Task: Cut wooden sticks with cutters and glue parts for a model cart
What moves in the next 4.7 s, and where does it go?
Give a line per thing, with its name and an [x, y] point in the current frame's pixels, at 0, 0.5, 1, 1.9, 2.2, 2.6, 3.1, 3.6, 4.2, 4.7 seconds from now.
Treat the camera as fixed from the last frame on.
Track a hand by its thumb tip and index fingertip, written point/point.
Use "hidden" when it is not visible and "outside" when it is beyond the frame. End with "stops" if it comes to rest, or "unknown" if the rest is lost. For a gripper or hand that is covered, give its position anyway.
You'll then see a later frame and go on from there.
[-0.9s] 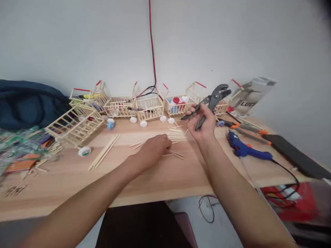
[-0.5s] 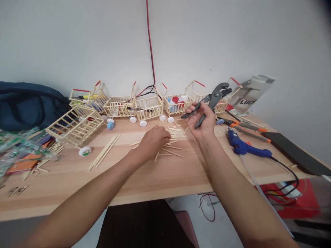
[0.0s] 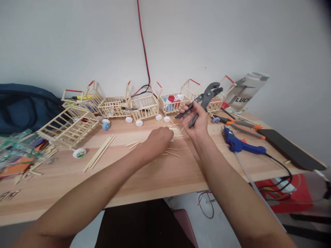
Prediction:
dark grey cutters: [203, 101] [202, 101] [203, 100] [202, 101] [203, 101] [200, 102] [199, 103] [168, 106] [156, 117] [161, 112]
bunch of short wooden sticks: [176, 132] [171, 131] [173, 130] [173, 130] [161, 127] [138, 125] [137, 128] [145, 132] [148, 141] [142, 128]
left hand: [165, 139]/[166, 140] [164, 130]/[166, 131] [165, 136]/[165, 137] [165, 136]/[167, 139] [166, 130]/[165, 130] [145, 129]/[143, 124] [142, 133]/[140, 131] [154, 137]/[153, 131] [158, 150]/[158, 145] [151, 131]/[148, 128]
right hand: [193, 100]/[190, 104] [194, 100]/[191, 104] [195, 98]/[191, 104] [193, 99]/[190, 105] [193, 99]/[191, 105] [191, 102]/[189, 106] [190, 102]/[188, 107] [159, 121]/[155, 119] [149, 135]/[150, 136] [152, 125]/[156, 130]

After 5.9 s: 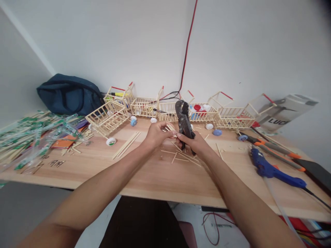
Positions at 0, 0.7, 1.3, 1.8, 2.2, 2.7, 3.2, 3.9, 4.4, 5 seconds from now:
dark grey cutters: [185, 124] [181, 125] [186, 122] [184, 122] [204, 121] [168, 175] [166, 177] [169, 169] stops
bunch of short wooden sticks: [171, 130] [170, 129] [174, 127] [171, 126] [162, 121] [160, 119] [160, 126] [159, 127] [161, 130] [161, 130]
left hand: [182, 133]/[175, 130] [183, 133]/[176, 130] [181, 130]/[177, 134] [179, 128]/[173, 132] [169, 122]/[166, 124] [168, 121]/[164, 123] [166, 129]/[163, 133] [164, 131]/[157, 137] [165, 134]/[165, 138] [162, 135]/[162, 137]
right hand: [176, 134]/[177, 140] [174, 135]/[180, 142] [176, 132]/[180, 139] [177, 134]/[179, 139] [199, 133]/[202, 132] [174, 191]/[171, 164] [164, 198]/[164, 160] [169, 132]/[167, 126] [161, 131]/[161, 130] [159, 129]/[161, 131]

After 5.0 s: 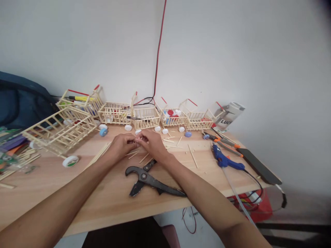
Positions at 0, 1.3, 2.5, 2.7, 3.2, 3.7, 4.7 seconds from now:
left hand: [139, 144]/[139, 146] [138, 140]/[142, 146] [143, 145]/[144, 148] [143, 147]/[144, 150] [143, 148]/[143, 150] [143, 150]/[143, 153] [146, 151]/[147, 147]
right hand: [135, 139]/[138, 141] [141, 136]/[143, 138] [143, 132]/[140, 135] [142, 134]/[143, 136] [141, 135]/[144, 138] [138, 139]/[142, 142] [143, 137]/[145, 141]

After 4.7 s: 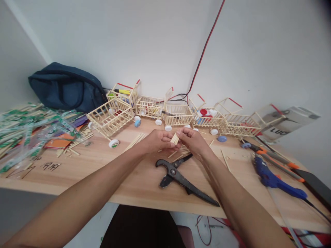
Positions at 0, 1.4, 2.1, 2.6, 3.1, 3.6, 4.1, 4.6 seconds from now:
dark grey cutters: [178, 176] [178, 176] [178, 176] [178, 176] [178, 177] [225, 144] [187, 136] [206, 137]
bunch of short wooden sticks: [175, 139] [171, 136] [169, 137] [162, 127] [157, 123] [166, 127] [163, 132] [166, 131]
left hand: [180, 146]/[179, 143] [180, 142]/[175, 149] [177, 141]/[173, 147] [168, 130]/[168, 134] [165, 126]/[165, 131] [175, 131]/[175, 136] [174, 134]/[174, 139] [176, 135]/[175, 140]
right hand: [176, 132]/[176, 136] [172, 133]/[173, 138] [172, 133]/[172, 135] [192, 197]/[195, 192] [191, 193]/[192, 193] [210, 161]/[202, 149] [168, 148]/[174, 133] [197, 149]/[185, 138]

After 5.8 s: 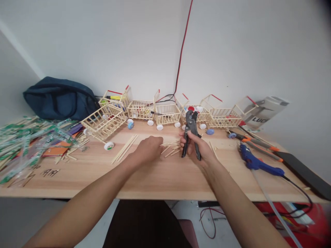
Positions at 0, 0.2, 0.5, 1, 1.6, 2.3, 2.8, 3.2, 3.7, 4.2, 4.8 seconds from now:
dark grey cutters: [191, 130] [191, 130] [191, 131] [186, 133] [205, 163] [229, 201] [222, 226] [217, 230] stops
bunch of short wooden sticks: [164, 144] [166, 144] [159, 150] stops
pair of thin wooden sticks: hidden hidden hidden [165, 136] [183, 181] [198, 215] [203, 219] [199, 215] [196, 220] stops
left hand: [162, 146]/[159, 149] [164, 146]/[159, 148] [162, 144]/[158, 151] [170, 137]/[168, 141] [194, 182]/[188, 188] [209, 224]/[199, 235] [212, 224]/[201, 241] [208, 222]/[207, 226] [204, 230]/[205, 218] [203, 228]/[205, 216] [198, 224]/[204, 216]
right hand: [187, 132]/[183, 135] [186, 132]/[181, 136] [187, 132]/[182, 136] [190, 130]/[177, 139] [190, 174]/[191, 177] [214, 211]/[209, 213] [238, 243]/[202, 225] outside/[201, 232] outside/[208, 236] outside outside

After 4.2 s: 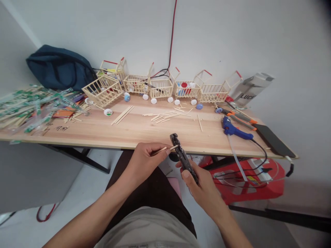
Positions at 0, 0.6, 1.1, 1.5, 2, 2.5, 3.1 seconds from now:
pair of thin wooden sticks: [169, 148] [169, 149] [170, 149] [172, 150] [170, 150] [168, 150] [140, 127]
left hand: [171, 151]/[176, 148] [169, 150]/[175, 149] [169, 151]/[176, 151] [171, 152]/[176, 156] [170, 153]/[176, 155] [169, 152]/[174, 153] [142, 128]/[143, 129]

